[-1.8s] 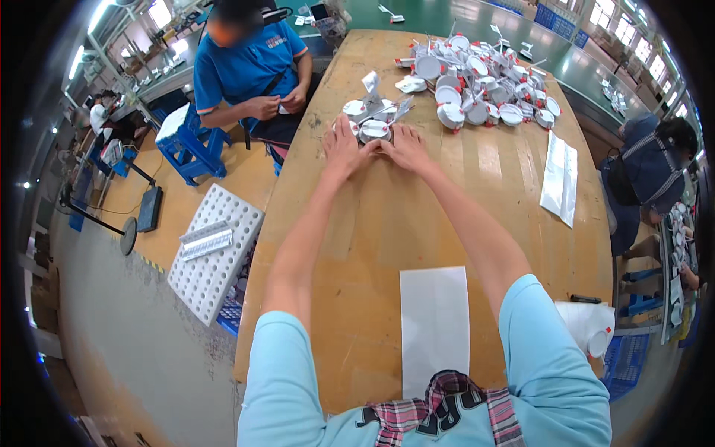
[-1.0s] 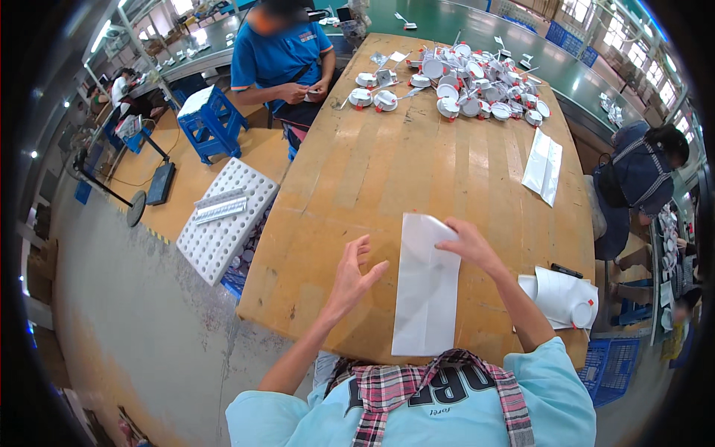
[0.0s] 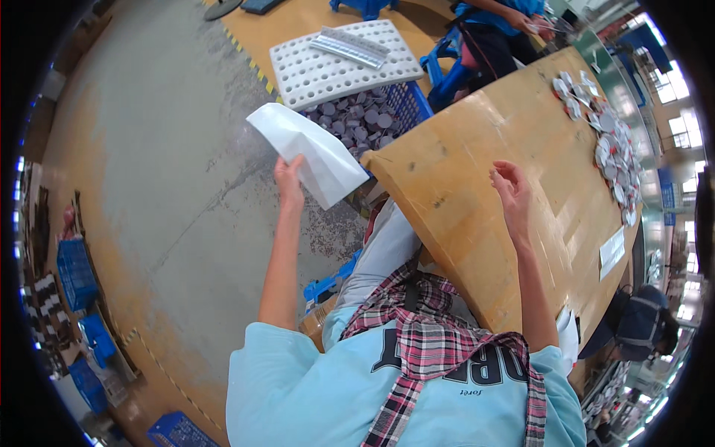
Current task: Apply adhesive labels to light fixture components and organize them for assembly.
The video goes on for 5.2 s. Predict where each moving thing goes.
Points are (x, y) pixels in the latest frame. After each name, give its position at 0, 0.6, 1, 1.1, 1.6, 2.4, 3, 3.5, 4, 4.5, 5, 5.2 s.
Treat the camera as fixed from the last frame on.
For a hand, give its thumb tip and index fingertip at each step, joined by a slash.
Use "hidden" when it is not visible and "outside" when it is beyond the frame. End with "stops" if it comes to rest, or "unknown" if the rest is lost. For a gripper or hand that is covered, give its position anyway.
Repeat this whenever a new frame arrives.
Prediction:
empty white label backing sheet: (308, 154) (445, 143) (444, 157) (442, 156) (430, 145) stops
left hand: (298, 156)/(295, 147) (430, 153)/(440, 143) (443, 181)/(450, 173) (434, 179)/(438, 176) (381, 141)/(383, 141) (334, 168)/(326, 164) (341, 170)/(338, 170) (346, 168)/(340, 166) (345, 151)/(340, 154) (363, 136)/(353, 140) (361, 139)/(355, 140) (351, 138)/(347, 142)
right hand: (493, 174)/(493, 164) (444, 169)/(442, 143) (426, 167)/(423, 146) (421, 169)/(418, 148) (450, 174)/(447, 148) (449, 173)/(462, 171) (450, 175)/(458, 168) (448, 171)/(459, 171) (440, 164)/(450, 165) (436, 165)/(444, 164) (441, 174)/(451, 168) (445, 167)/(457, 169)

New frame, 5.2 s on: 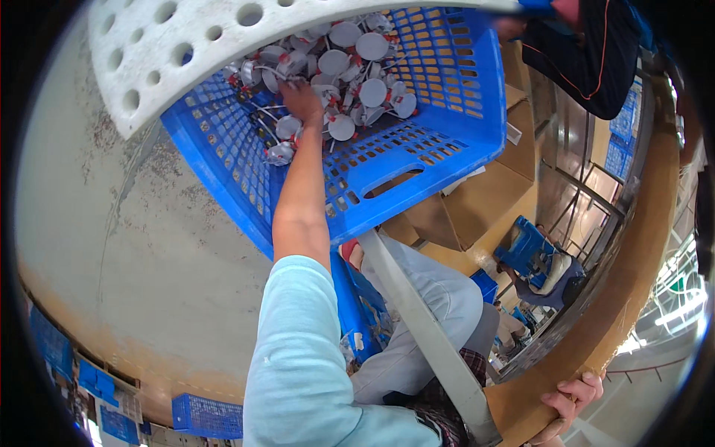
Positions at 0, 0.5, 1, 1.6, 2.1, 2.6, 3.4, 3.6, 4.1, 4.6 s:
tangled bunch of white downlights with red clips: hidden hidden hidden (262, 108) (278, 108) (287, 119) hidden hidden (594, 306) (583, 332)
left hand: (298, 74)/(289, 78) (284, 117)/(273, 122) (287, 104)/(283, 110) (267, 108)/(260, 113) (274, 101)/(266, 107) (284, 98)/(275, 95) unknown
right hand: (537, 411)/(545, 399) (535, 424)/(555, 401) (537, 421)/(551, 411) (548, 430)/(555, 416) (546, 427)/(555, 412) (534, 409)/(540, 380) (557, 418)/(560, 410) (553, 407)/(555, 404) (536, 382)/(539, 379) (526, 369)/(535, 374)

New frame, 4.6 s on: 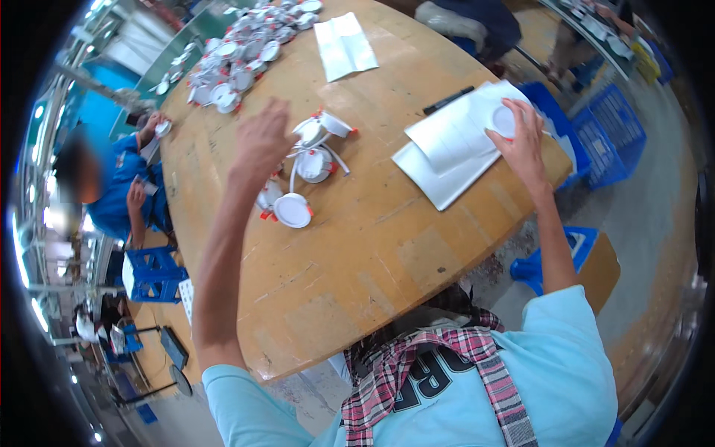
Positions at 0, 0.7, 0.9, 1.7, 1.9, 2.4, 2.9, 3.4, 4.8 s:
white round downlight with red clips: (506, 120) (524, 112) (524, 109) (514, 111) (517, 110) (504, 114) (509, 119) stops
sheet of silver printed labels: (460, 129) (467, 129) (465, 129) (459, 138) (462, 137) (439, 165) (334, 280) (316, 293) (307, 285)
left hand: (303, 141)/(292, 107) (439, 161)/(441, 157) (431, 162)/(428, 145) (417, 184)/(431, 164) (410, 178)/(432, 150) (366, 211)/(386, 195) (293, 327)/(295, 314) (300, 350)/(298, 323) (270, 321)/(256, 313)
right hand: (495, 130)/(506, 103) (516, 119)/(522, 106) (518, 119)/(525, 107) (506, 121)/(513, 108) (508, 121)/(515, 108) (498, 123)/(503, 109) (395, 276)/(368, 261) (381, 270)/(361, 266) (373, 242)/(360, 240)

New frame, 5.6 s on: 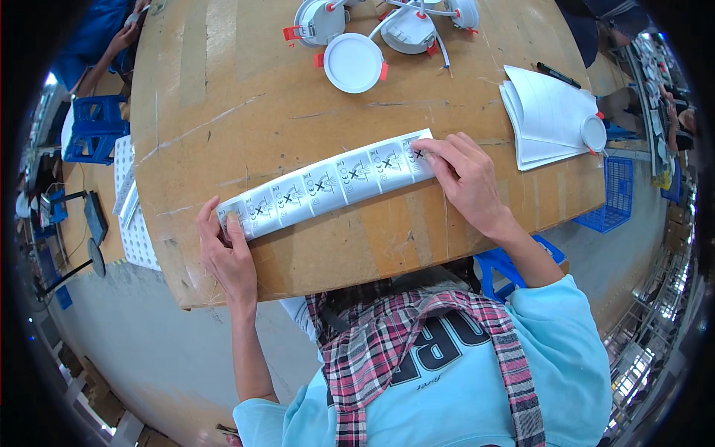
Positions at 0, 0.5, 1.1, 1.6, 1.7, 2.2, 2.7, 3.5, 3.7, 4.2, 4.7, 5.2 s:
sheet of silver printed labels: (326, 183) (323, 186) (324, 184) (325, 181) (330, 179) (322, 179) (309, 174) (319, 180) stops
left hand: (229, 218)/(216, 200) (235, 215)/(206, 203) (241, 212)/(222, 201) (233, 212)/(229, 208) (233, 210)/(230, 207) (213, 211)/(194, 202) (400, 231)/(393, 182) (396, 234)/(384, 183) unknown
right hand: (434, 159)/(424, 147) (435, 157)/(423, 142) (437, 153)/(424, 140) (431, 156)/(416, 141) (433, 158)/(418, 141) (429, 158)/(415, 141) (424, 159)/(414, 141) (428, 160)/(414, 140) (427, 160)/(413, 140) (429, 158)/(415, 138) (400, 174)/(390, 161) (406, 173)/(395, 162)

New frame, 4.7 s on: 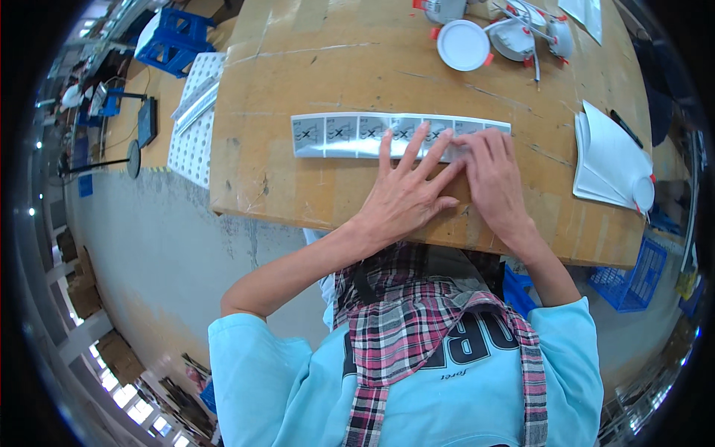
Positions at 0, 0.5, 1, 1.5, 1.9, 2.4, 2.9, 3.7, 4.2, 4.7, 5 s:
sheet of silver printed labels: (404, 136) (406, 135) (410, 136) (409, 138) (415, 133) (414, 135) (441, 131) (401, 145) (397, 145) (401, 140) (419, 139)
left hand: (453, 203)/(461, 156) (428, 213)/(439, 153) (348, 211)/(351, 152) (316, 216)/(318, 162) (321, 204)/(326, 161) (323, 197)/(333, 165) (376, 201)/(394, 186) (429, 197)/(434, 125) (426, 198)/(427, 122) (342, 173)/(319, 118) (387, 186)/(357, 110)
right hand: (472, 157)/(468, 141) (476, 160)/(470, 145) (478, 157)/(471, 146) (479, 157)/(474, 147) (427, 176)/(407, 151) (439, 201)/(423, 155) (476, 195)/(473, 148) (509, 204)/(505, 168) (443, 194)/(436, 164) (464, 184)/(460, 160) (457, 180)/(452, 167)

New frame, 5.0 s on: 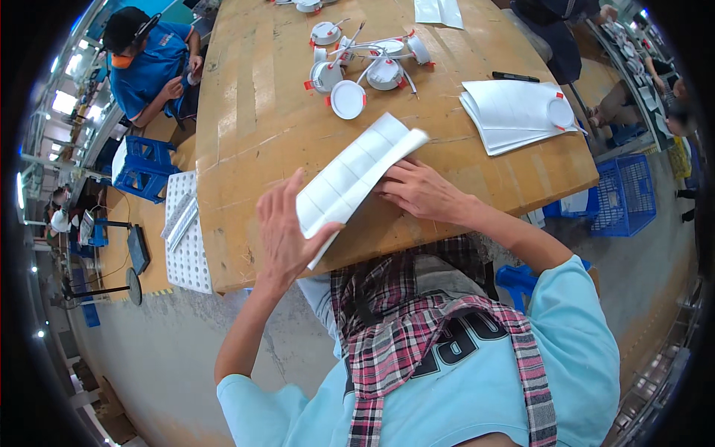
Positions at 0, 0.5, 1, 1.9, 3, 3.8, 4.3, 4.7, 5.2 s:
sheet of silver printed labels: (355, 184) (342, 179) (344, 200) (351, 167) stops
white round downlight with red clips and cable: (325, 76) (325, 76) (325, 76) (322, 73) (289, 96) (285, 89) (288, 137) (293, 136) (293, 144)
left hand: (333, 221)/(293, 176) (317, 220)/(315, 208) (337, 239)/(340, 227) (333, 77)/(312, 57) (270, 86)/(282, 87) (269, 80)/(283, 81) (295, 126)/(305, 138) (302, 146)/(298, 136) (309, 156)/(302, 139)
right hand: (389, 198)/(382, 190) (394, 153)/(392, 133) (362, 113)/(356, 120) (354, 116)/(370, 114) (348, 98)/(361, 105) (355, 95)/(358, 98) (301, 83)/(288, 77) (289, 95)/(286, 103) (304, 72)/(295, 92)

